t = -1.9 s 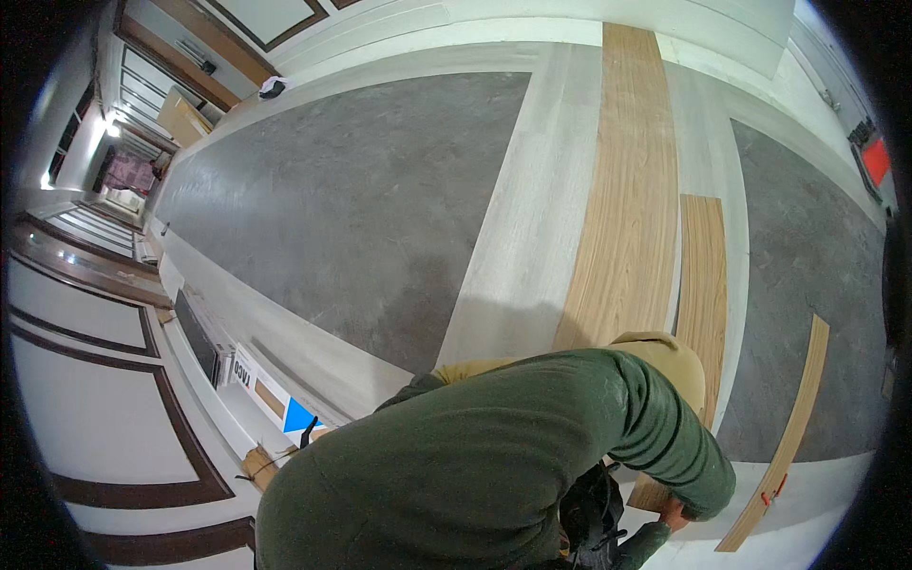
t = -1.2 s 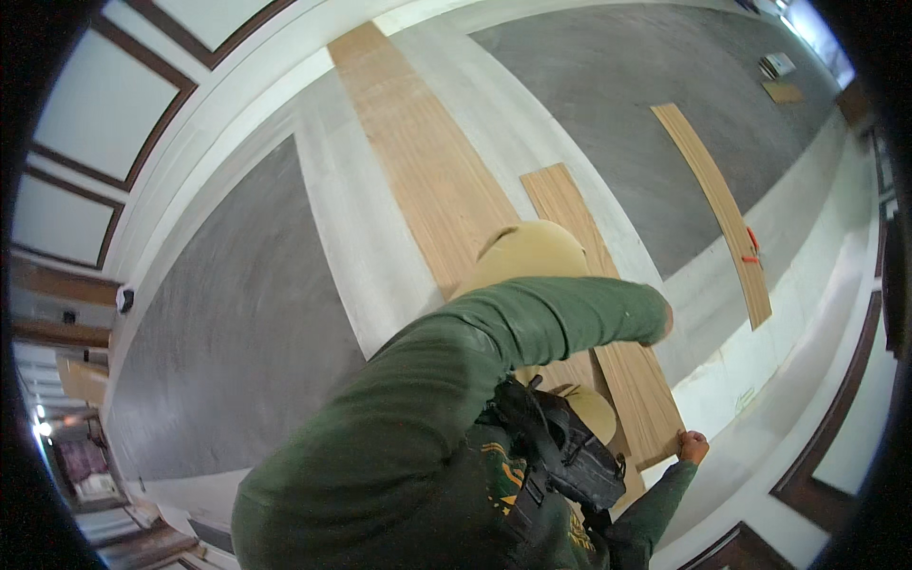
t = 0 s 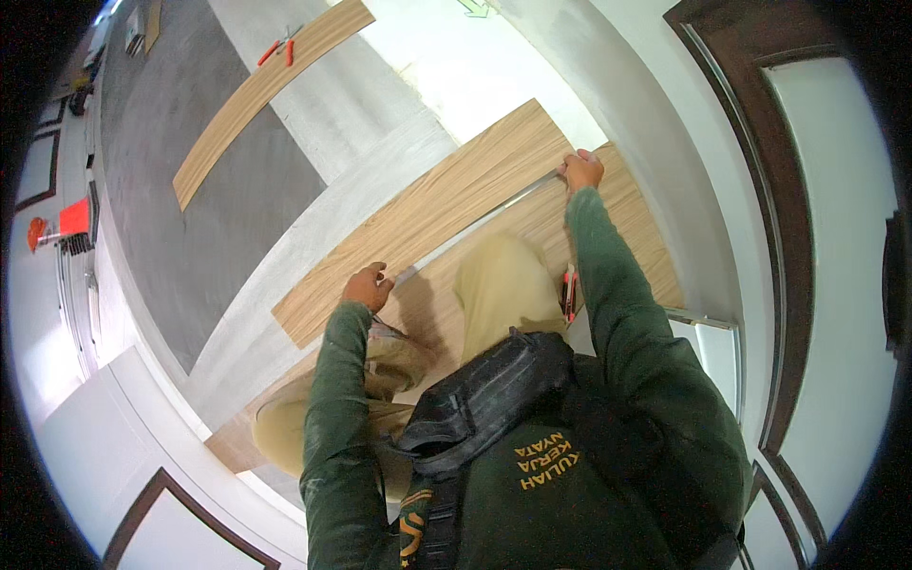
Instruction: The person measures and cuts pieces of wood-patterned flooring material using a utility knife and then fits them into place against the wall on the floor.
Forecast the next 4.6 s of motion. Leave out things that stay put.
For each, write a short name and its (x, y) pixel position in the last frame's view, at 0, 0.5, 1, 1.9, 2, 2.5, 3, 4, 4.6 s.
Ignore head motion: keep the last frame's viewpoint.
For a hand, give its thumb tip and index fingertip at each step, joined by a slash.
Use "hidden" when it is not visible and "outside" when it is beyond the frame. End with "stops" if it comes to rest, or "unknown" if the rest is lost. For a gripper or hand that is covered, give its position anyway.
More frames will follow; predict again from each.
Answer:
wood-patterned flooring plank: (420, 218) (435, 211) (438, 207) (471, 197) (472, 198) (474, 197) stops
left hand: (391, 281)/(383, 264) (432, 258)/(394, 212) (431, 260)/(400, 205) (469, 245)/(454, 190) (466, 246)/(449, 190) (449, 253)/(450, 190) (446, 247)/(441, 186) (449, 248)/(449, 190) (449, 254)/(438, 187)
right hand: (567, 153)/(580, 151) (575, 183)/(600, 169) (576, 186)/(600, 170) (575, 184)/(599, 169) (575, 184)/(599, 170) (574, 184)/(598, 170) (574, 185)/(590, 165) stops

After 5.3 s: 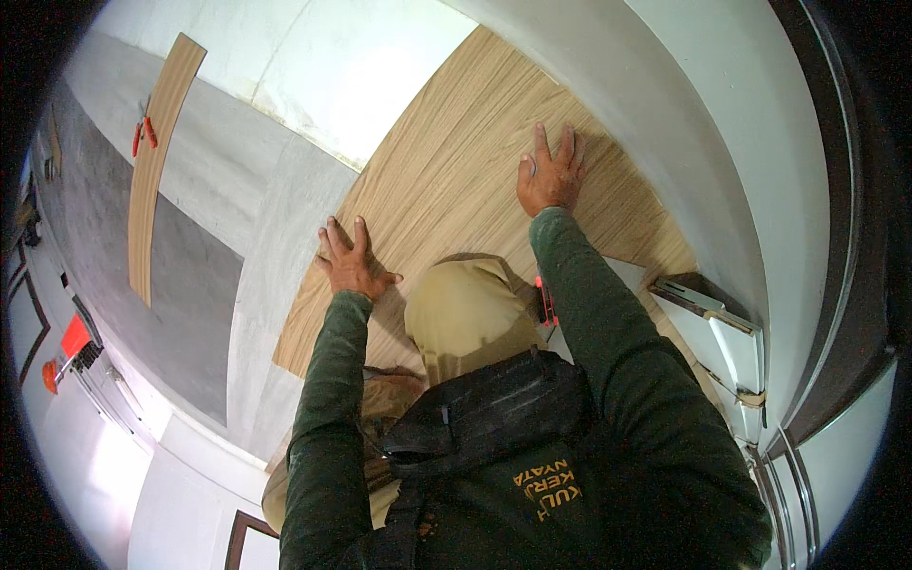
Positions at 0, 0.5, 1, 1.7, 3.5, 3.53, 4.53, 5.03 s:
wood-patterned flooring plank: (402, 199) (405, 200) (406, 199) (377, 198) (375, 191) (373, 194) (200, 520) outside
red and black utility knife: (546, 301) (546, 301) (546, 301) (546, 301) (546, 301) (546, 301) (545, 288) (550, 259)
left hand: (395, 284)/(357, 218) (395, 282)/(359, 216) (398, 278)/(357, 218) (462, 93)/(427, 61) (500, 60)/(451, 62) (496, 59)/(449, 63) (109, 511)/(124, 482) outside/(191, 556)
right hand: (525, 156)/(539, 124) (527, 156)/(541, 126) (528, 159)/(542, 127) (530, 161)/(544, 129) (530, 164)/(545, 132) (530, 165)/(545, 133) (550, 269)/(563, 241) (537, 216)/(546, 195)

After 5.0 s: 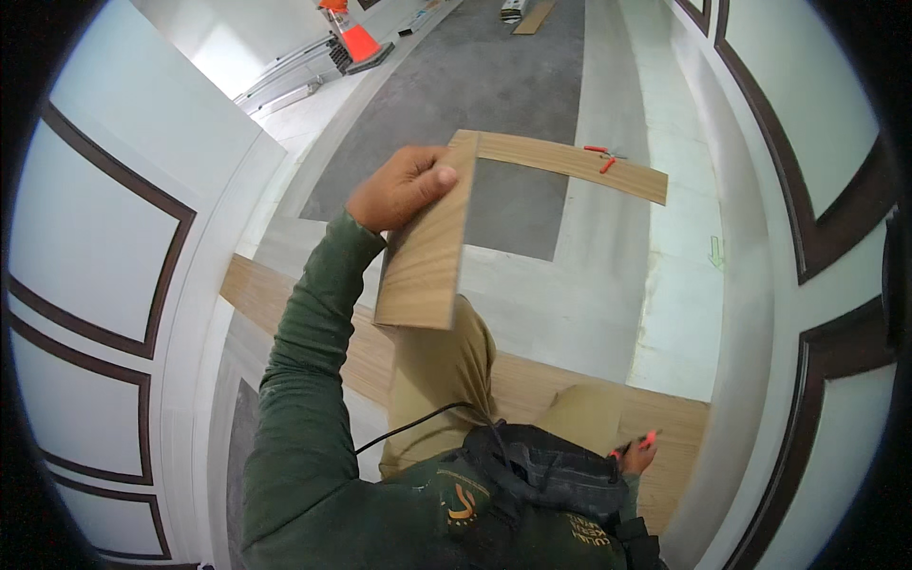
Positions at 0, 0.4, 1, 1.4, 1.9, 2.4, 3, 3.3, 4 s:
wood-patterned flooring plank: (423, 264) (484, 319) (401, 346) (401, 342) (413, 330) (420, 331) (422, 334) (424, 339) (427, 341)
red and black utility knife: (637, 445) (610, 353) (442, 349) (453, 356) (449, 337) (459, 332) (471, 332) (471, 320) (474, 314)
left hand: (448, 172)/(446, 185) (528, 264)/(493, 260) (420, 275)/(404, 282) (411, 268)/(406, 278) (427, 258)/(417, 271) (435, 262)/(421, 275) (442, 267)/(433, 273) (442, 271)/(431, 277) (448, 276)/(441, 279)
right hand: (630, 436)/(640, 434) (604, 354)/(605, 311) (470, 352)/(465, 314) (461, 351)/(473, 326) (459, 350)/(450, 323) (463, 347)/(453, 327) (458, 353)/(457, 329) (458, 338)/(458, 322) (459, 333)/(464, 315)

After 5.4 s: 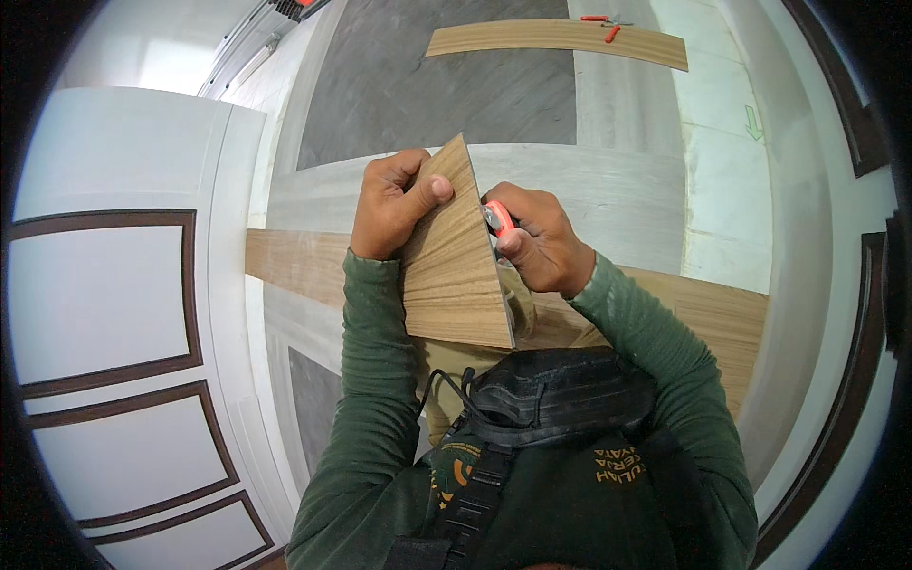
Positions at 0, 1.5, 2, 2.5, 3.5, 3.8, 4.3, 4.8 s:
wood-patterned flooring plank: (450, 266) (452, 252) (474, 277) (461, 251) (464, 268) (467, 252) (467, 252) (467, 245)
red and black utility knife: (499, 219) (487, 172) (485, 138) (531, 199) (538, 149) (527, 192) (521, 179) (512, 165)
left hand: (449, 178)/(435, 193) (455, 170)/(451, 180) (508, 221)/(472, 215) (470, 176)/(445, 188) (502, 215)/(459, 210) (489, 191)/(457, 193) (488, 191)/(455, 194) (485, 181)/(462, 187)
right hand: (503, 241)/(486, 226) (481, 191)/(480, 188) (488, 151)/(485, 163) (533, 220)/(512, 207) (537, 152)/(519, 166) (531, 210)/(511, 194) (520, 195)/(503, 187) (508, 183)/(499, 175)

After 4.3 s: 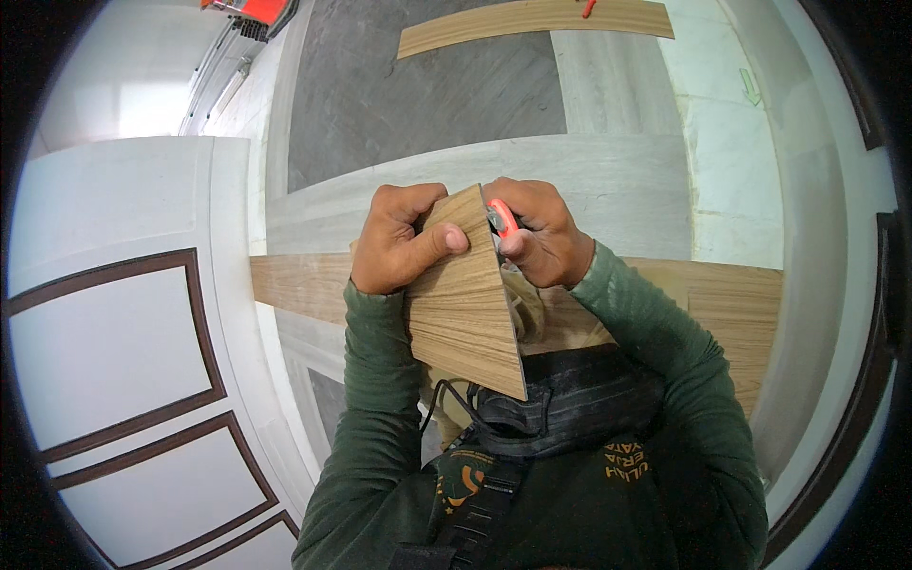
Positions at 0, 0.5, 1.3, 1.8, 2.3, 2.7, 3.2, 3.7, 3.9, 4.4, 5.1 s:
wood-patterned flooring plank: (456, 302) (455, 296) (453, 291) (450, 288) (422, 311) (421, 292) (439, 281) (444, 287) (445, 288) (450, 292) (455, 294)
red and black utility knife: (503, 219) (492, 203) (488, 189) (481, 191) (482, 151) (496, 204) (535, 246) (530, 239) (527, 237) (527, 218) (539, 243)
left hand: (468, 237)/(436, 236) (463, 227)/(443, 226) (457, 225)/(446, 222) (459, 214)/(441, 220) (435, 241)/(415, 255) (419, 209)/(408, 232) (457, 193)/(435, 214) (468, 196)/(438, 214) (470, 196)/(438, 215) (483, 206)/(461, 225) (482, 203)/(452, 222)
right hand: (502, 247)/(485, 226) (488, 231)/(480, 211) (485, 219)/(472, 196) (477, 218)/(470, 197) (470, 154)/(476, 168) (501, 214)/(487, 218) (537, 260)/(528, 249) (526, 255)/(528, 245) (521, 254)/(525, 244) (521, 241)/(525, 231) (536, 267)/(535, 248)

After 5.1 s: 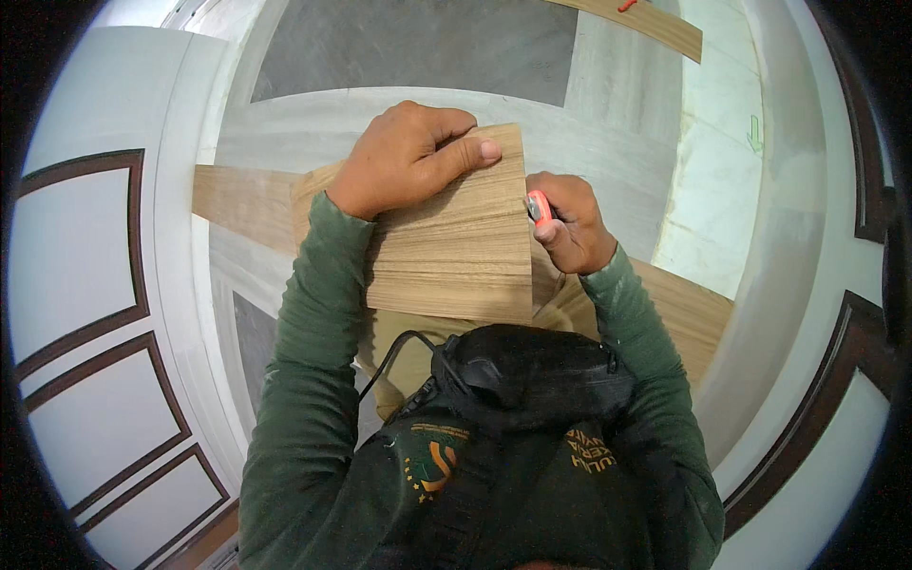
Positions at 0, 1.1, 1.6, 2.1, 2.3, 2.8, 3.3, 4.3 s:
red and black utility knife: (539, 208) (540, 210) (536, 204) (541, 208) (540, 204) (534, 191) (536, 187) (555, 203)
left hand: (492, 148)/(447, 159) (495, 143)/(455, 157) (502, 144)/(454, 161) (504, 152)/(457, 166) (505, 150)/(460, 163) (498, 142)/(458, 157) (506, 149)/(466, 166) (517, 156)/(463, 157)
right hand: (535, 232)/(529, 212) (552, 222)/(519, 219) (536, 230)/(525, 206) (539, 229)/(525, 206) (538, 231)/(527, 207) (527, 215)/(524, 190) (525, 202)/(526, 183) (552, 227)/(541, 206)

